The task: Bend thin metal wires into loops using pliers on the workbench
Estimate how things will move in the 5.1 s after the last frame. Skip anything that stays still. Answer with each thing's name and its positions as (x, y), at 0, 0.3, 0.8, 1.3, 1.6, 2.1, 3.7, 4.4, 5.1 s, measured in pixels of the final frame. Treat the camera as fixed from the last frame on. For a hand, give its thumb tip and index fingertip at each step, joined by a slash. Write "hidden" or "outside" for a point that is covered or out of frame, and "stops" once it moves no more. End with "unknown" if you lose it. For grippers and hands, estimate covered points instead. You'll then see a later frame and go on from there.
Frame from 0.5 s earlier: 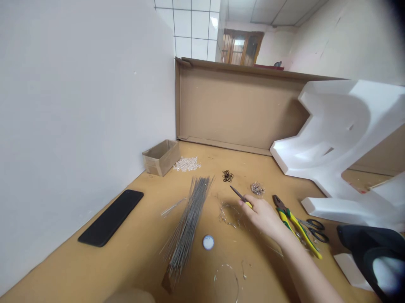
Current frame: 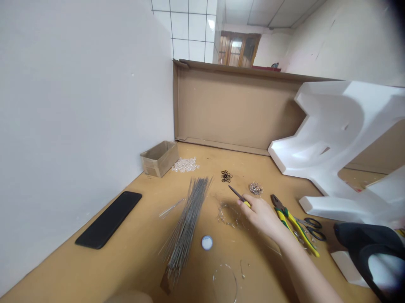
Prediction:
yellow-handled needle-nose pliers: (243, 199) (243, 198) (245, 197) (248, 199) (247, 199) (243, 198) (241, 204) (233, 217) (227, 226)
right hand: (240, 201)/(243, 209) (241, 200)/(242, 208) (242, 199)/(244, 206) (244, 199)/(246, 207) (244, 199)/(245, 207) (239, 200)/(242, 206) (237, 204)/(240, 209) (235, 219)/(236, 219) (222, 218)/(224, 215)

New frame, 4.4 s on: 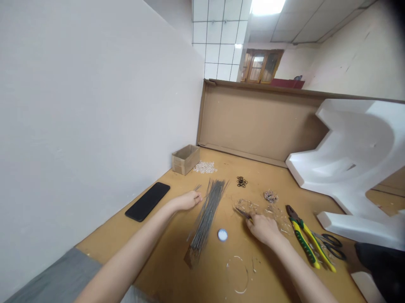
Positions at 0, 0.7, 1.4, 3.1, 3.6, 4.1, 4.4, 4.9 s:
yellow-handled needle-nose pliers: (247, 216) (244, 219) hidden (249, 227) stops
thin metal wire: hidden hidden (226, 173) (238, 163) (239, 163) (240, 164) (238, 167) (237, 169)
left hand: (203, 201)/(197, 204) (198, 203)/(197, 206) (223, 191)/(219, 191) (195, 185)/(194, 184) (198, 188)/(195, 187) (198, 185)/(196, 182) (202, 185)/(200, 182) (228, 186)/(226, 187)
right hand: (249, 220)/(250, 220) (238, 214)/(239, 213) (217, 204)/(215, 205) (230, 192)/(231, 194) stops

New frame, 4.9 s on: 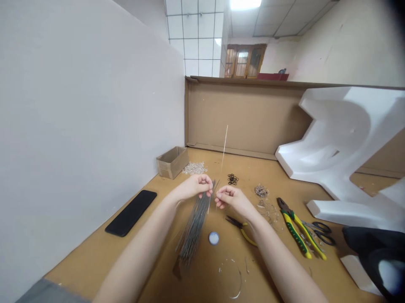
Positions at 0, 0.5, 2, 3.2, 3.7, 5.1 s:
yellow-handled needle-nose pliers: (241, 226) (241, 226) (241, 226) (241, 226) (239, 221) (233, 196)
thin metal wire: (221, 167) (221, 161) (242, 157) hidden (223, 166) (233, 184)
left hand: (213, 187)/(212, 188) (217, 188)/(215, 187) (222, 208)/(222, 202) (221, 183)/(219, 185) (218, 183)/(217, 185) (225, 195)/(225, 197)
right hand: (217, 195)/(218, 196) (216, 195)/(216, 196) (227, 188)/(229, 189) (241, 219)/(238, 214) (250, 229)/(244, 222) (231, 201)/(225, 206)

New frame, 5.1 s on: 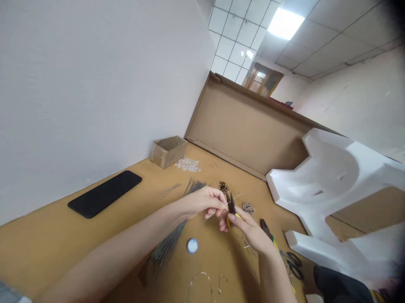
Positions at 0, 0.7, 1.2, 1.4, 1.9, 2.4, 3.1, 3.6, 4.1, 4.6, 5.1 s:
thin metal wire: (237, 197) (231, 202) (231, 203) (232, 203) (232, 203) (232, 205) (237, 203) (238, 203) (241, 195) (241, 198) (239, 200)
left hand: (227, 206)/(225, 208) (226, 207)/(224, 207) (227, 208)/(224, 207) (227, 208)/(224, 208) (225, 208)/(225, 208) (226, 209)/(225, 209) (227, 210)/(224, 210) (224, 208)/(225, 214) (227, 208)/(227, 214) stops
right hand: (230, 214)/(222, 217) (230, 215)/(221, 218) (230, 213)/(222, 219) (229, 213)/(225, 222) (229, 212)/(224, 221) (227, 214)/(225, 224) (224, 211)/(221, 218) (228, 211)/(229, 222) (232, 212)/(232, 223) (230, 213)/(230, 225) (228, 212)/(230, 226)

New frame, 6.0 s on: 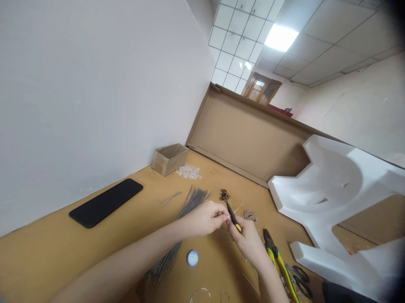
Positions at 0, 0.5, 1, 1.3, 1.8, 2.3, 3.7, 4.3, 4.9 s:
yellow-handled needle-nose pliers: (235, 221) (230, 218) (232, 219) (235, 218) (237, 217) (235, 217) (214, 236) stops
thin metal wire: (239, 208) (239, 207) (242, 207) (243, 207) (240, 206) (240, 209) (248, 202) (225, 255) hidden
left hand: (228, 218)/(228, 224) (226, 217)/(224, 224) (225, 215)/(223, 222) (226, 217)/(224, 223) (228, 216)/(226, 224) (229, 217)/(225, 225) (225, 216)/(226, 221) (222, 209)/(220, 214) (235, 225)/(234, 234)
right hand: (230, 222)/(230, 233) (226, 218)/(226, 228) (230, 220)/(230, 229) (232, 219)/(232, 229) (233, 218)/(234, 231) (231, 219)/(232, 230) (240, 212)/(235, 208) (224, 224)/(219, 217) (233, 211)/(230, 216)

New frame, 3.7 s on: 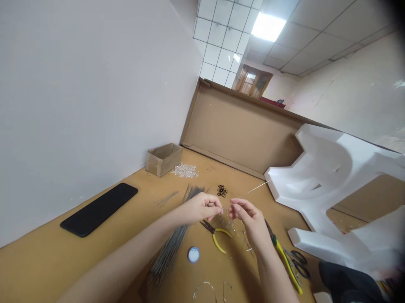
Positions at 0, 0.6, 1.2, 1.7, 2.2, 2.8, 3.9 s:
thin metal wire: (244, 195) (224, 249) hidden hidden hidden (236, 187) (240, 188)
left hand: (222, 211)/(223, 216) (219, 204)/(217, 209) (231, 218)/(231, 227) (185, 185)/(183, 189) unknown
right hand: (236, 206)/(231, 202) (221, 219)/(215, 212) (230, 205)/(227, 210) (249, 198)/(245, 200) (229, 205)/(226, 208) (225, 207)/(223, 213) (230, 206)/(226, 212)

